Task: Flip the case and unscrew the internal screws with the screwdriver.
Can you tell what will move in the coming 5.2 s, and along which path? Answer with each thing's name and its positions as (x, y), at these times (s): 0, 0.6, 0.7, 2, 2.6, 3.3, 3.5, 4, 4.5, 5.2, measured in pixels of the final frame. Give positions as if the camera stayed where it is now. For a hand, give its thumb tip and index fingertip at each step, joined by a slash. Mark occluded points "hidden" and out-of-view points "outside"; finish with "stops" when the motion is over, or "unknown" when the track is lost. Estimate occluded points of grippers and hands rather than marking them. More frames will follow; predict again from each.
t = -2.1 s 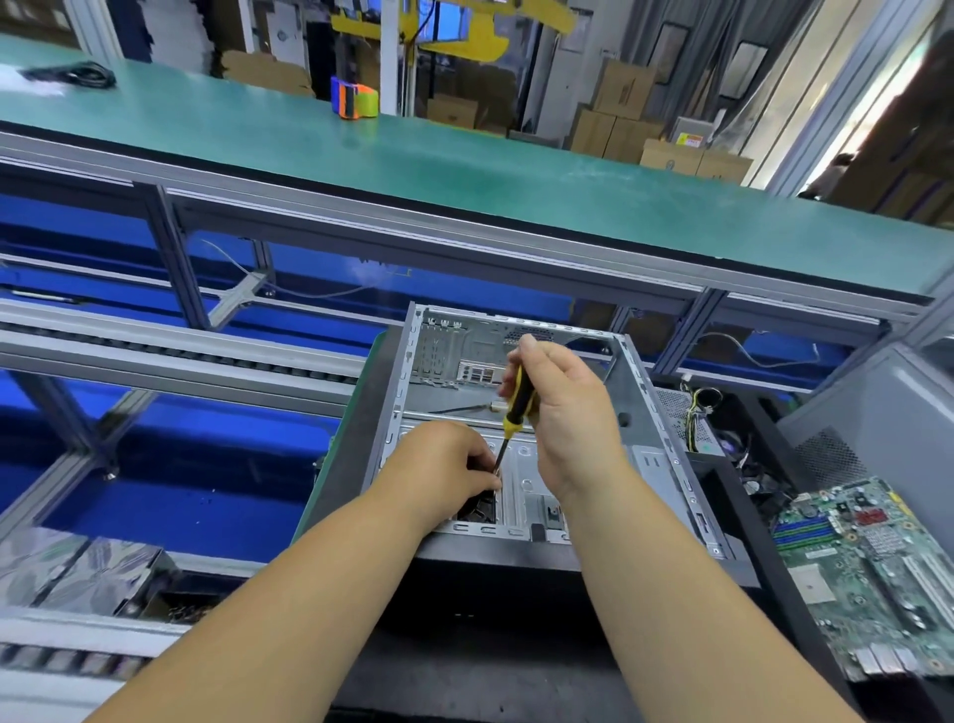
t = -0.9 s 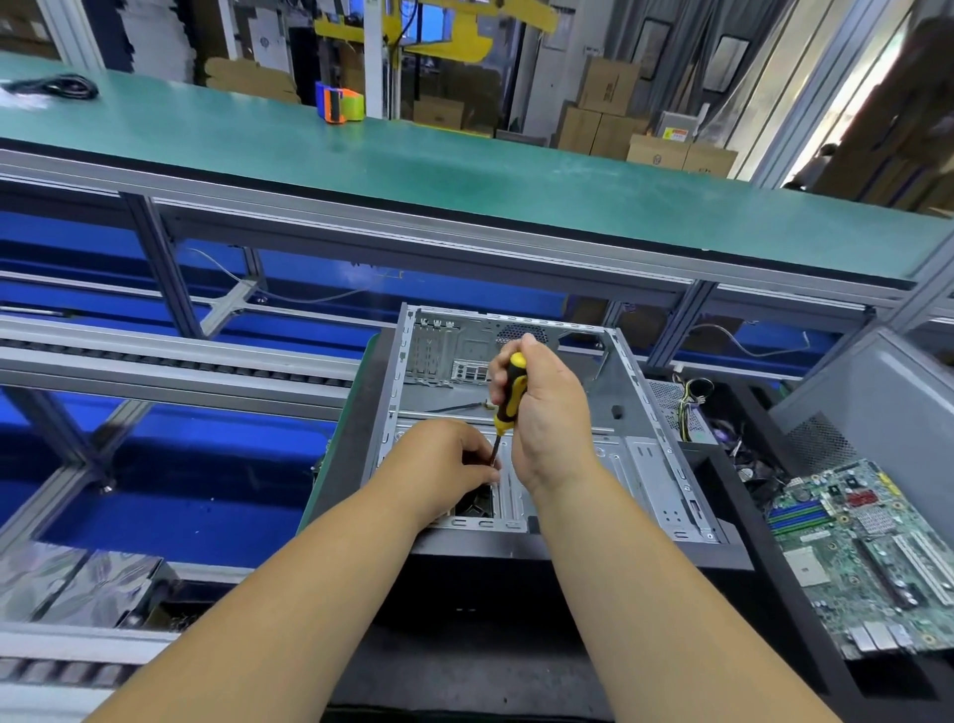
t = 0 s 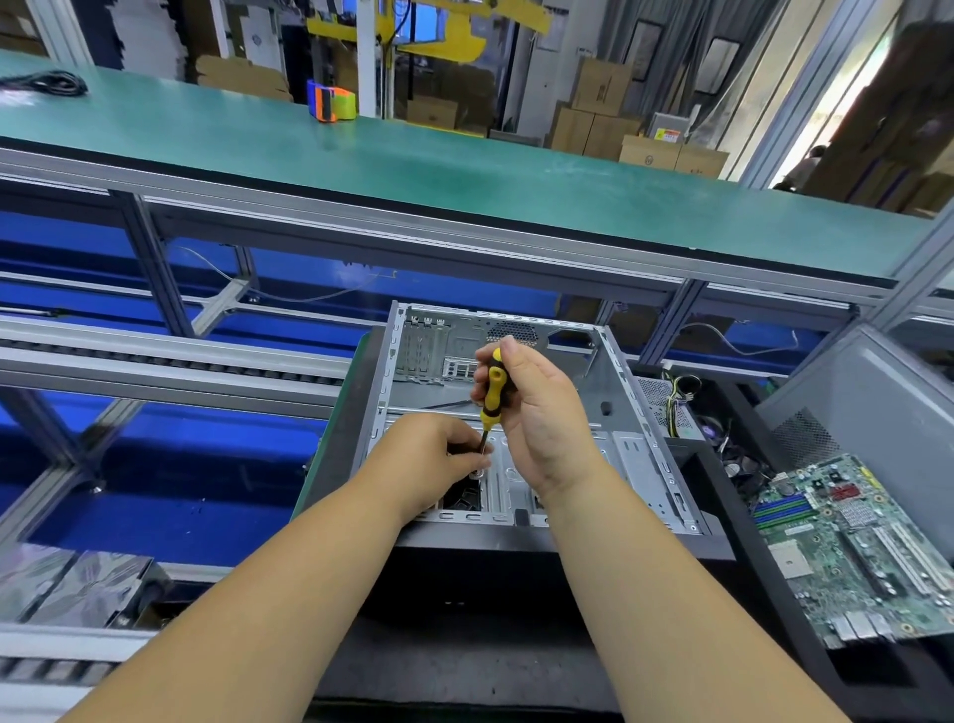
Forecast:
left hand: (489, 458)/(491, 449) (486, 457)/(491, 451) (487, 457)/(493, 449) (489, 456)/(483, 455) (489, 471)/(478, 466) (490, 473)/(480, 467) (493, 473)/(480, 468) (488, 475)/(483, 463) (472, 472)/(481, 464) (470, 472)/(477, 464)
right hand: (500, 343)/(472, 362) (506, 345)/(495, 359) (509, 344)/(487, 360) (492, 349)/(484, 360) (507, 335)/(480, 347) (521, 338)/(500, 348) (509, 347)/(496, 354) (530, 337)/(502, 351) (507, 347)/(481, 353) (495, 345)/(493, 355)

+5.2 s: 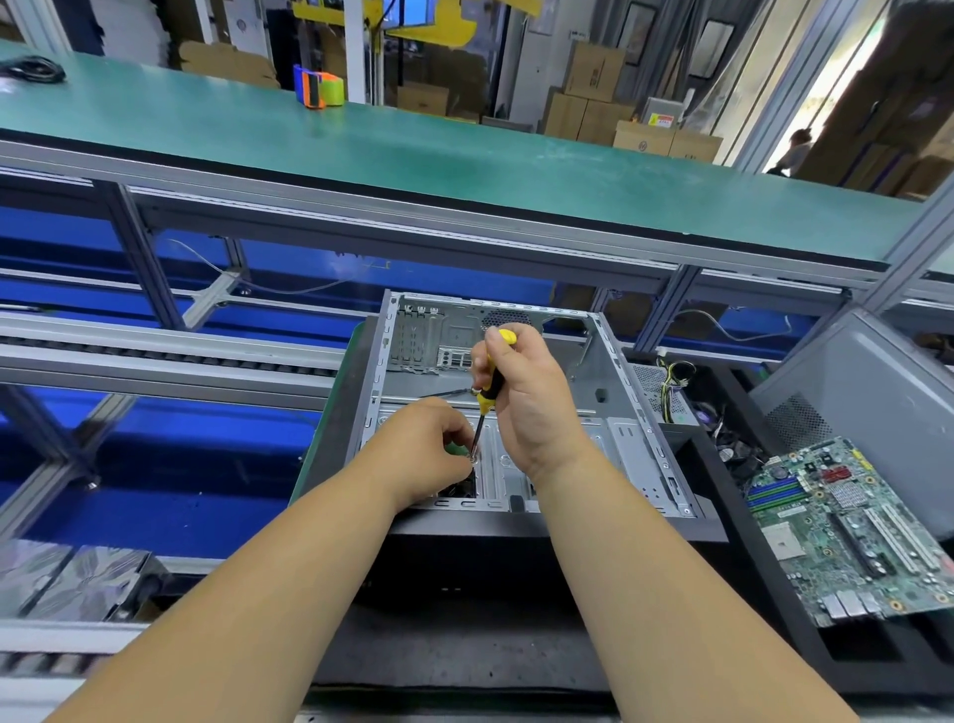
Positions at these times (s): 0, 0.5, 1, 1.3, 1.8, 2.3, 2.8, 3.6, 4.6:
left hand: (466, 460)/(472, 451) (468, 462)/(471, 452) (469, 464)/(474, 450) (467, 464)/(471, 448) (468, 459)/(471, 448) (465, 461)/(469, 453) (480, 457)/(473, 451) (474, 459)/(472, 450) (489, 450)/(472, 440)
right hand: (489, 332)/(487, 342) (498, 337)/(480, 331) (514, 328)/(509, 352) (510, 332)/(479, 345) (502, 324)/(498, 347) (517, 332)/(475, 336) (510, 334)/(498, 351) (499, 335)/(493, 350) (505, 366)/(499, 330)

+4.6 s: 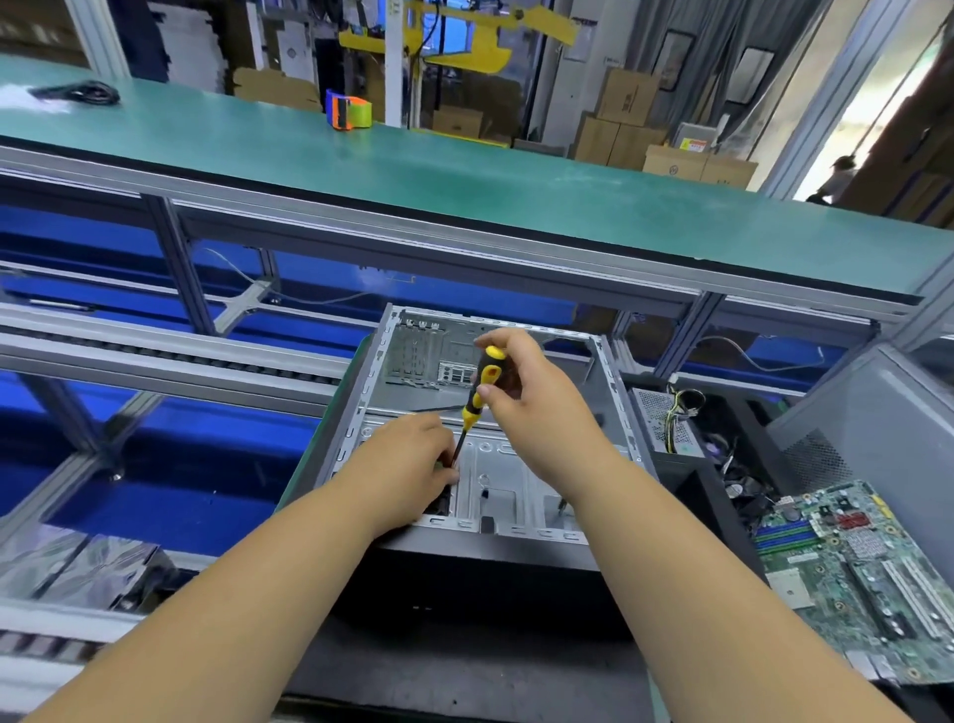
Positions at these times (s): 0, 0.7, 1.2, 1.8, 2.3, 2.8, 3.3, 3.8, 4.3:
yellow and black screwdriver: (480, 394) (472, 401) (470, 398) (473, 395) (533, 368) (723, 401) (816, 471) (767, 445) (653, 445)
open metal computer case: (492, 459) (489, 461) (489, 461) (489, 461) (489, 461) (489, 461) (489, 461) (489, 461) (512, 459)
left hand: (467, 468)/(451, 457) (455, 477)/(455, 467) (456, 478)/(454, 464) (463, 462)/(447, 457) (465, 428)/(463, 434) (650, 442)/(652, 437) (778, 528)/(742, 531) (723, 474)/(722, 465) (440, 428)/(416, 372)
right hand: (481, 385)/(475, 348) (466, 376)/(454, 347) (455, 383)/(445, 334) (479, 384)/(452, 347) (536, 353)/(546, 360) (732, 409)/(726, 415) (812, 492)/(795, 476) (740, 469)/(744, 468) (624, 465)/(646, 462)

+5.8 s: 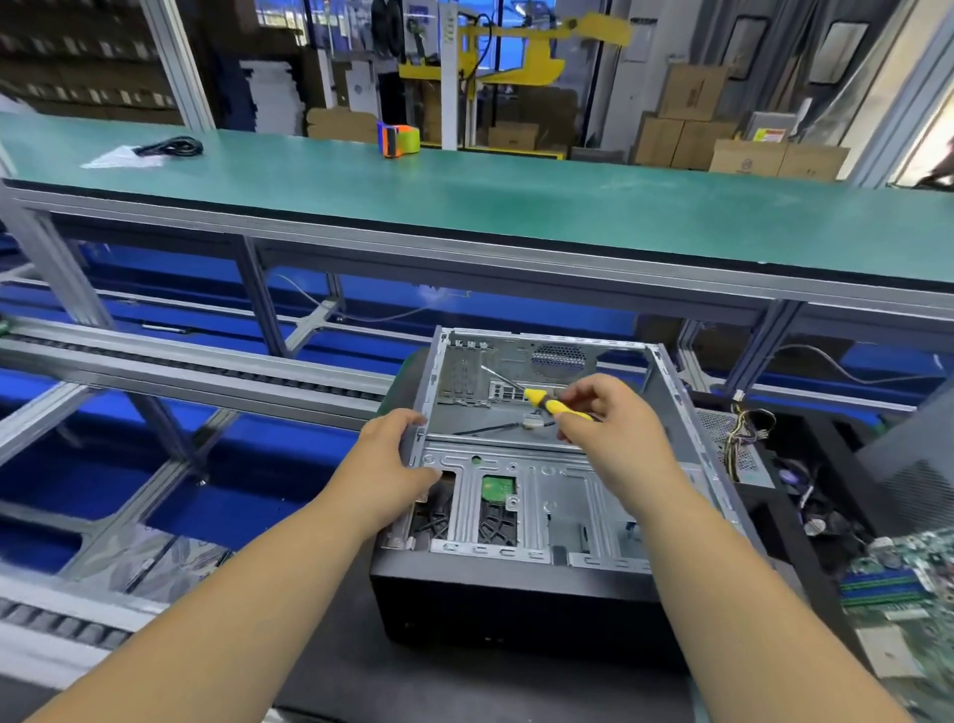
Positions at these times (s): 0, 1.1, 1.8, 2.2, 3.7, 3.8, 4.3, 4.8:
yellow and black screwdriver: (543, 400) (451, 393) (435, 386) (430, 386) (426, 386) (425, 384) (433, 382) (421, 388)
left hand: (437, 469)/(428, 415) (442, 473)/(432, 445) (441, 470)/(432, 442) (439, 469)/(432, 439) (436, 458)/(434, 450) stops
right hand: (554, 413)/(560, 400) (445, 369)/(453, 373) (435, 370)/(417, 347) (423, 345)/(406, 335) (433, 330)/(427, 352) (433, 334)/(427, 353) (450, 328)/(412, 350) (424, 340)/(407, 356)

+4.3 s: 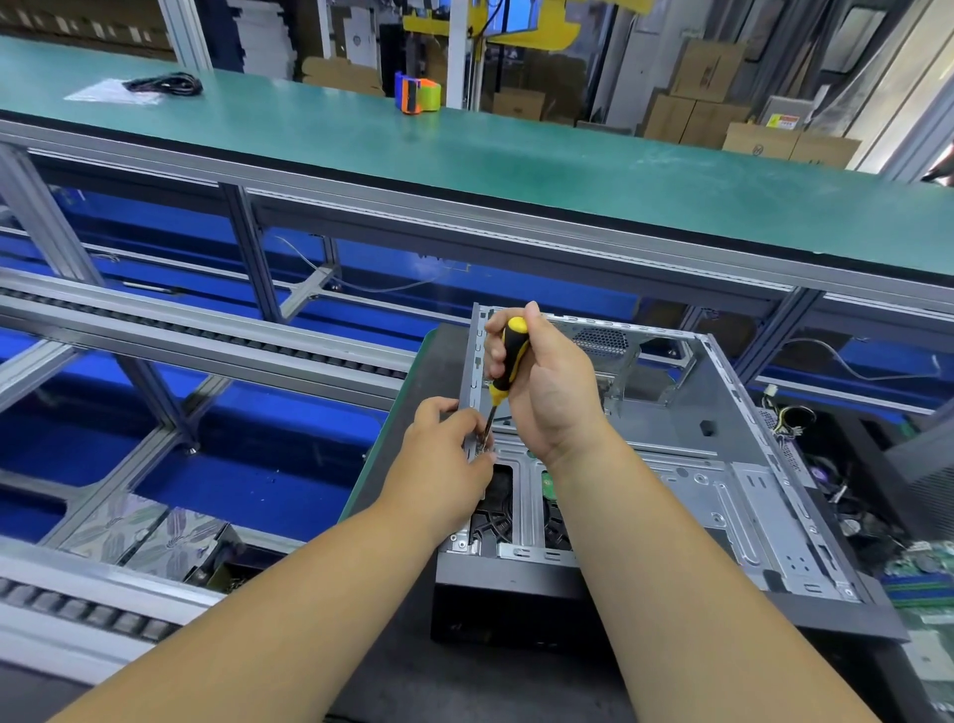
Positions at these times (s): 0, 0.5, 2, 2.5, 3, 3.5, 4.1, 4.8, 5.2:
right hand: (526, 308)/(485, 330) (499, 320)/(483, 338) (515, 306)/(489, 330) (502, 317)/(479, 333) (516, 306)/(493, 332) (511, 313)/(479, 333) (498, 312)/(496, 339) (516, 306)/(490, 330) (505, 310)/(494, 334)

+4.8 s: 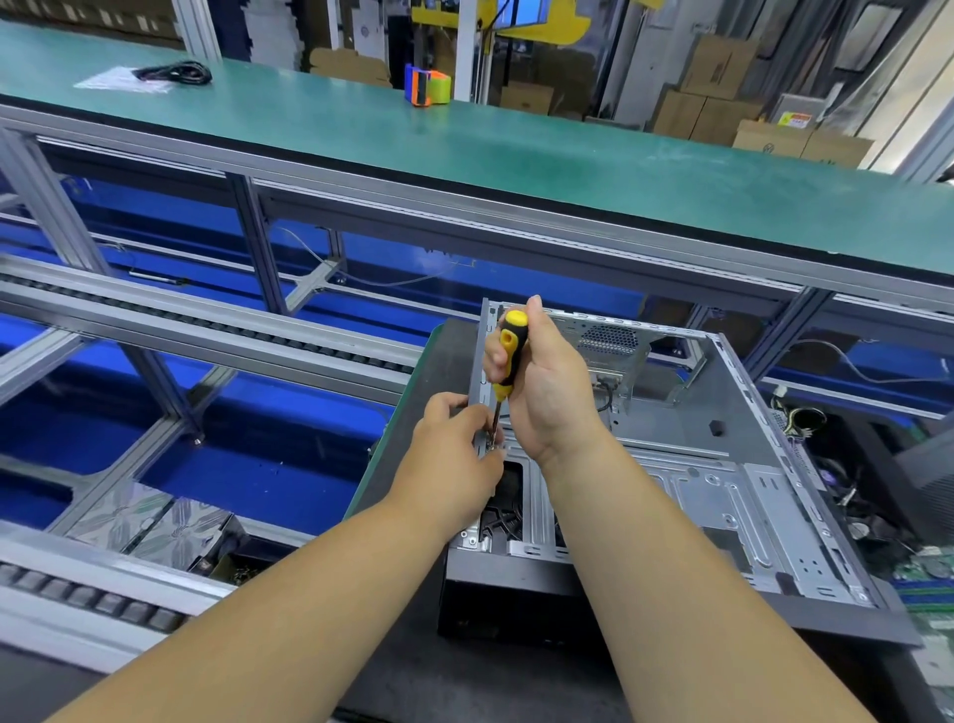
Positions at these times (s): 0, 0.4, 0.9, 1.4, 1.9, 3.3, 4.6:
right hand: (531, 301)/(504, 325) (520, 304)/(509, 328) (539, 297)/(495, 335) (516, 309)/(502, 330) (543, 292)/(492, 331) (550, 300)/(497, 330) (514, 314)/(498, 318)

